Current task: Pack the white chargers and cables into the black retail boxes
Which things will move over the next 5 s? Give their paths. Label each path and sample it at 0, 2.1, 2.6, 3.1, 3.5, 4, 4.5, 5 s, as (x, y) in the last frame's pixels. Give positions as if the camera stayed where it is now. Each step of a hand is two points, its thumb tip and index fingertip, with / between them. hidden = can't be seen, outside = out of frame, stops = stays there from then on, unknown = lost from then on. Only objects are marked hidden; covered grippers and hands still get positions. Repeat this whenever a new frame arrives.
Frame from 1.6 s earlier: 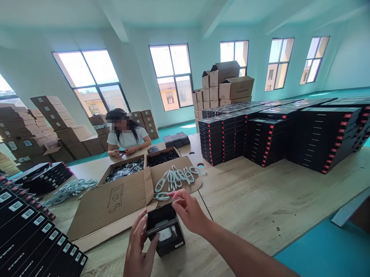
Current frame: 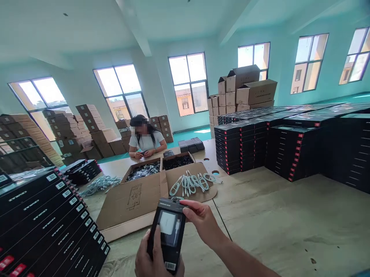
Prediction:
black retail box: (290, 129) (294, 126) (188, 233) (174, 232) (172, 260) (172, 246) (153, 247) (145, 247)
clear plastic tray with white charger: hidden hidden (182, 229) hidden hidden hidden (196, 226) (199, 234)
right hand: (184, 207)/(178, 200) (288, 137)/(284, 131) (201, 258)/(200, 224) (190, 254)/(183, 229) (199, 259)/(186, 242) (195, 234)/(186, 231) (202, 206)/(203, 209) (200, 186)/(201, 184)

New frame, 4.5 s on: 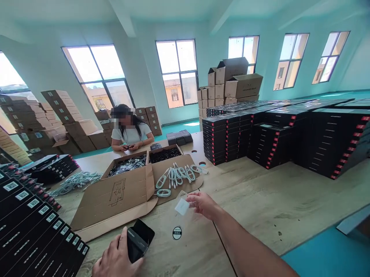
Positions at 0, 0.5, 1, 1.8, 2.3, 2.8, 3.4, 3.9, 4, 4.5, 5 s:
black retail box: (134, 245) (124, 248) stops
clear plastic tray with white charger: (180, 218) (183, 225) (186, 233) stops
coiled white cable: hidden (186, 173) (172, 208) (180, 225) (172, 224) (172, 223) (176, 226) (176, 224) (178, 225) (179, 227) (181, 219)
right hand: (186, 199)/(187, 201) (185, 179)/(186, 177) (183, 195)/(182, 200) (182, 207)/(180, 219) (177, 211)/(176, 216) (177, 211)/(176, 223) (186, 221)/(188, 225) (180, 208)/(185, 215) (183, 205)/(184, 213) (180, 209)/(179, 208) (183, 199)/(185, 207)

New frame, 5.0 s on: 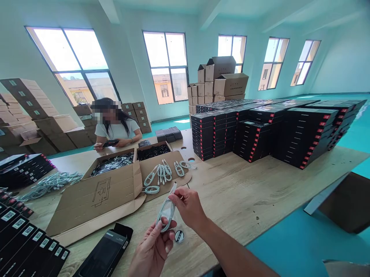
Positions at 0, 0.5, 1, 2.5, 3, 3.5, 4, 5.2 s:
clear plastic tray with white charger: (175, 227) (175, 227) (175, 227) (175, 227) (175, 227) (175, 227) (175, 227) (154, 213)
coiled white cable: (167, 213) (167, 214) (169, 219) (169, 225) (163, 219) (167, 219) (170, 218) (162, 224)
left hand: (164, 222)/(168, 221) (164, 227)/(165, 233) (165, 221)/(168, 234) (162, 222)/(171, 225) (168, 219)/(168, 225) (174, 218)/(175, 227) (173, 217)/(173, 224) (162, 222)/(160, 220)
right hand: (169, 194)/(172, 201) (171, 198)/(174, 202) (175, 209)/(171, 205) (172, 224)/(168, 212) (169, 211)/(165, 211) (170, 199)/(163, 203) (175, 193)/(164, 199) (167, 219)/(164, 200)

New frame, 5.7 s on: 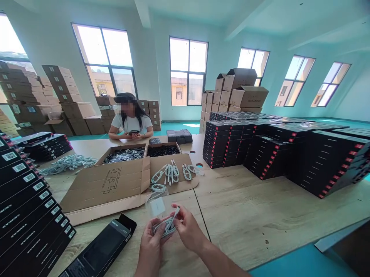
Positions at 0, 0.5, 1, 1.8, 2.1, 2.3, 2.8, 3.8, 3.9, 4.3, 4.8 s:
clear plastic tray with white charger: (159, 212) (161, 216) (158, 217) (156, 225) (152, 227) (150, 228) (148, 230) (151, 236) (153, 236) (161, 235) (163, 228)
coiled white cable: (166, 225) (167, 226) (167, 230) (164, 238) (164, 237) (165, 238) (163, 241) (160, 251) (161, 253) (165, 254) (163, 246)
left hand: (167, 221)/(163, 221) (168, 224)/(166, 214) (158, 225)/(162, 210) (163, 229)/(159, 211) (164, 231)/(159, 212) (163, 232)/(159, 217) (164, 231)/(161, 216) (160, 239)/(158, 217) (161, 241)/(158, 217) (161, 241)/(159, 217) (160, 235)/(158, 212)
right hand: (171, 221)/(170, 206) (170, 218)/(165, 207) (178, 209)/(177, 210) (162, 212)/(160, 208) (160, 213)/(162, 213) (161, 211)/(164, 207) (158, 215)/(158, 209) (169, 236)/(159, 216) (172, 242)/(161, 216) (175, 234)/(162, 217) (168, 221)/(160, 211)

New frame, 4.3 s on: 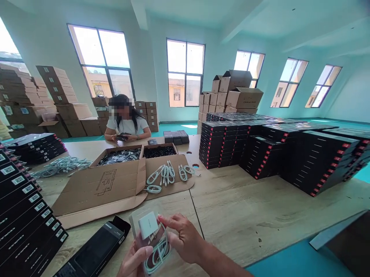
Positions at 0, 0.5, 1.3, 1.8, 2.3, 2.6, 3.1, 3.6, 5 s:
black retail box: (95, 250) (95, 250) (95, 250) (95, 250) (106, 240) (111, 235) (125, 224) (141, 216) (151, 235)
clear plastic tray with white charger: (150, 235) (150, 229) (134, 222) (140, 228) (165, 230) (160, 208) (153, 197) (149, 195) (150, 235)
coiled white cable: (157, 255) (156, 247) (143, 239) (146, 248) (159, 241) (148, 212) (141, 202) (141, 214) hidden
left hand: (154, 242)/(153, 217) (153, 236)/(152, 213) (135, 229)/(135, 204) unknown
right hand: (168, 235)/(155, 218) (161, 222)/(153, 212) (149, 230)/(144, 213) (153, 242)/(144, 229) (178, 203)/(176, 205) (179, 199)/(178, 193) (174, 193)/(172, 183) (169, 191)/(162, 184) (157, 222)/(153, 219)

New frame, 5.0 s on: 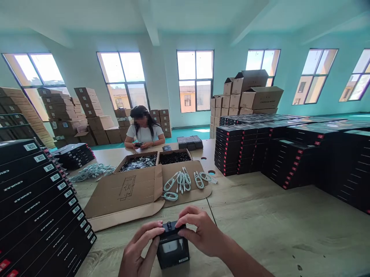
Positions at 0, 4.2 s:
black retail box: (292, 146) (168, 243)
left hand: (158, 237)/(164, 229) (157, 219)/(154, 211)
right hand: (178, 232)/(174, 229) (192, 266)/(192, 222)

